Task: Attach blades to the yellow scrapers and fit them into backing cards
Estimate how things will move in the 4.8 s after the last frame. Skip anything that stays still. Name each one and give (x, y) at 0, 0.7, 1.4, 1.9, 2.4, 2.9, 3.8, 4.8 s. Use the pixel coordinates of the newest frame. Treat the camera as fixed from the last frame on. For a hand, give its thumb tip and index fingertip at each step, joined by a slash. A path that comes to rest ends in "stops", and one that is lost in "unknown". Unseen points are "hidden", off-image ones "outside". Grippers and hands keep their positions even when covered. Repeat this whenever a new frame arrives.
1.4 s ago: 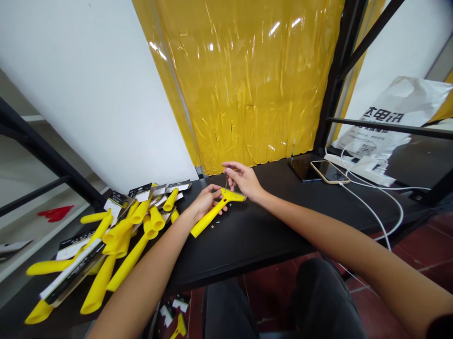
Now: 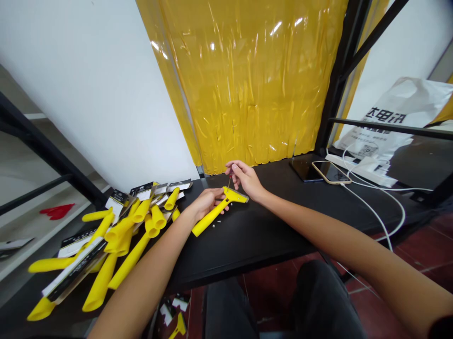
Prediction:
yellow scraper: (215, 212) (197, 194) (208, 206) (212, 206) (209, 203) (208, 203) (205, 203) (237, 169)
small screwdriver: (229, 179) (245, 164) hidden hidden hidden hidden hidden hidden
blade in brown cardboard sleeve: hidden (217, 166) (229, 184) (236, 195) (236, 187) (242, 187) (251, 187) (252, 184)
left hand: (226, 191)/(229, 193) (215, 175)/(216, 177) (228, 202)/(233, 200) (227, 206)/(234, 191) (224, 199)/(227, 193) (225, 199)/(229, 193) (223, 198)/(226, 193) (211, 173)/(213, 178)
right hand: (231, 165)/(227, 167) (248, 155)/(244, 156) (235, 205)/(226, 186) (237, 212)/(223, 189) (238, 202)/(227, 178) (238, 202)/(226, 174) (238, 187)/(234, 167) (243, 172)/(245, 171)

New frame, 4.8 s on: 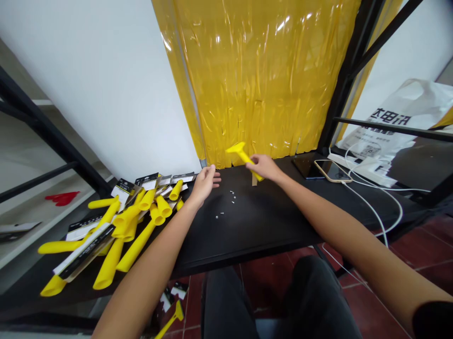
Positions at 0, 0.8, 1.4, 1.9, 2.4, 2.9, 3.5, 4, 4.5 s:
yellow scraper: (246, 160) (278, 174) stops
yellow scraper: (177, 189) (177, 189) (170, 190) (182, 180) (232, 166) (229, 168) (226, 165) (224, 170) (238, 160)
black and white backing card: (184, 177) (184, 177) (182, 178) (190, 168) (245, 164) (241, 166) (233, 175) (232, 171) (226, 174)
left hand: (216, 166)/(217, 172) (223, 185)/(221, 184) (182, 186)/(180, 182) (189, 182)/(186, 178) (222, 179)/(225, 166) (226, 182)/(227, 163) (235, 193)/(233, 161) (235, 191)/(224, 158) (232, 189)/(221, 160)
right hand: (246, 167)/(248, 166) (270, 174)/(273, 169) (268, 172)/(274, 168) (264, 158)/(268, 158) (249, 153)/(247, 154) (245, 155)/(247, 160) (235, 162)/(242, 168) (236, 160)/(241, 171) (248, 153)/(251, 156)

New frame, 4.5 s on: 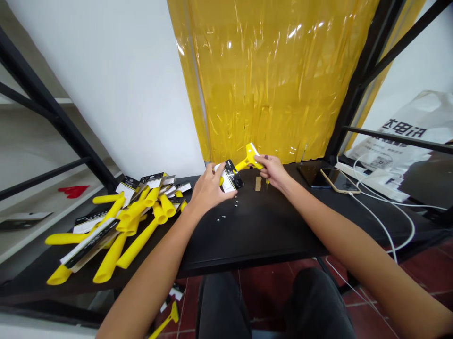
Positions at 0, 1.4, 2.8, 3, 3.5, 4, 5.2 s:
yellow scraper: (243, 164) (276, 140) (250, 166) (247, 171) (225, 180) (218, 189) (211, 190)
small screwdriver: hidden (286, 169) (272, 177) (266, 182) (268, 158) (248, 162) (242, 177)
blade in brown cardboard sleeve: (254, 149) (298, 137) (260, 141) (254, 150) (236, 156) (226, 166) (224, 165)
right hand: (253, 157)/(256, 161) (293, 142)/(295, 143) (264, 148)/(268, 153) (256, 153)/(263, 158) (274, 142)/(268, 146) (254, 155)/(249, 160) (243, 176)/(246, 185)

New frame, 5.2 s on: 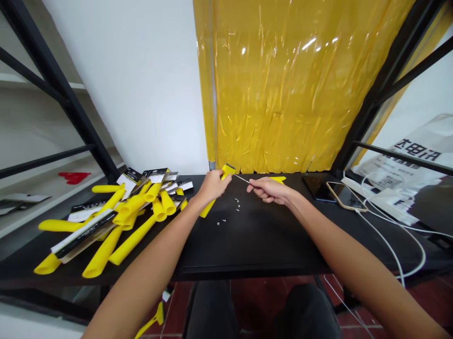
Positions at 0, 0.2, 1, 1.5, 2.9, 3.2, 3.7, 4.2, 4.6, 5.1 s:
yellow scraper: (215, 191) (216, 194) (219, 197) (220, 196) (220, 202) (220, 201) (220, 201) (221, 200) stops
small screwdriver: (247, 182) (247, 181) (248, 183) (248, 183) (251, 179) (252, 180) (251, 179) (251, 180) (251, 178) (248, 173)
left hand: (232, 177)/(227, 183) (232, 179)/(227, 184) (233, 185)/(230, 188) (233, 182)/(230, 185) (239, 189)/(234, 195) (238, 189)/(235, 194) (238, 189)/(235, 195) (239, 190)/(234, 197) (238, 190)/(235, 194) (237, 184)/(238, 185)
right hand: (248, 180)/(250, 190) (247, 182)/(251, 189) (249, 183)/(251, 186) (250, 183)/(249, 183) (255, 168)/(254, 170) (259, 164)/(258, 169) (257, 166)/(253, 169) (255, 167)/(255, 169) (255, 168)/(252, 169) (259, 165)/(253, 166)

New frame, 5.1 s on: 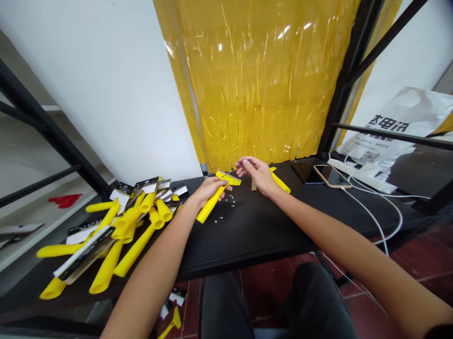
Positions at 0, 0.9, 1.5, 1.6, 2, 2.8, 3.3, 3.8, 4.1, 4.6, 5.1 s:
yellow scraper: (215, 197) (221, 202) stops
blade in brown cardboard sleeve: hidden hidden hidden hidden (236, 180) (234, 178) (236, 178) (237, 180) (243, 186) (261, 201) (261, 201)
left hand: (229, 182)/(230, 183) (238, 190)/(239, 195) (239, 189)/(238, 188) (235, 185)/(233, 181) (229, 183)/(233, 177) (225, 177)/(225, 173) (225, 176)/(227, 169) (227, 179)/(231, 170) (231, 179)/(233, 174) (232, 180)/(233, 181) (230, 179)/(232, 180)
right hand: (243, 161)/(239, 162) (238, 170)/(236, 167) (244, 160)/(242, 166) (244, 161)/(239, 165) (248, 156)/(246, 160) (243, 162)/(244, 161) (242, 163)/(244, 160) (240, 168)/(240, 162) (241, 165)/(240, 163) (245, 161)/(244, 162) (246, 161)/(246, 160)

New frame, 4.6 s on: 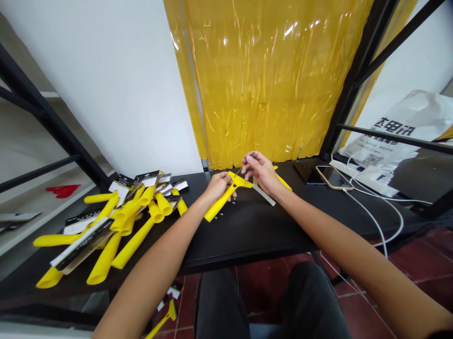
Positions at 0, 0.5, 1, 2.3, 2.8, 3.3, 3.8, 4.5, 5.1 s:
yellow scraper: (225, 196) (223, 195) (223, 195) (225, 197) (224, 197) (214, 186) stops
small screwdriver: (240, 169) (240, 169) (241, 171) (241, 171) (241, 170) (260, 158) hidden hidden hidden
left hand: (233, 177)/(235, 178) (231, 176)/(234, 177) (231, 176)/(234, 177) (233, 178)/(239, 180) (233, 178)/(239, 182) (224, 168)/(224, 169) (222, 170)/(222, 171) stops
right hand: (248, 158)/(247, 160) (250, 158)/(249, 158) (247, 159)/(244, 163) (247, 158)/(248, 159) (250, 155)/(246, 159) (259, 151)/(255, 155) (263, 200)/(265, 195) (256, 193)/(258, 188) (261, 191)/(261, 186)

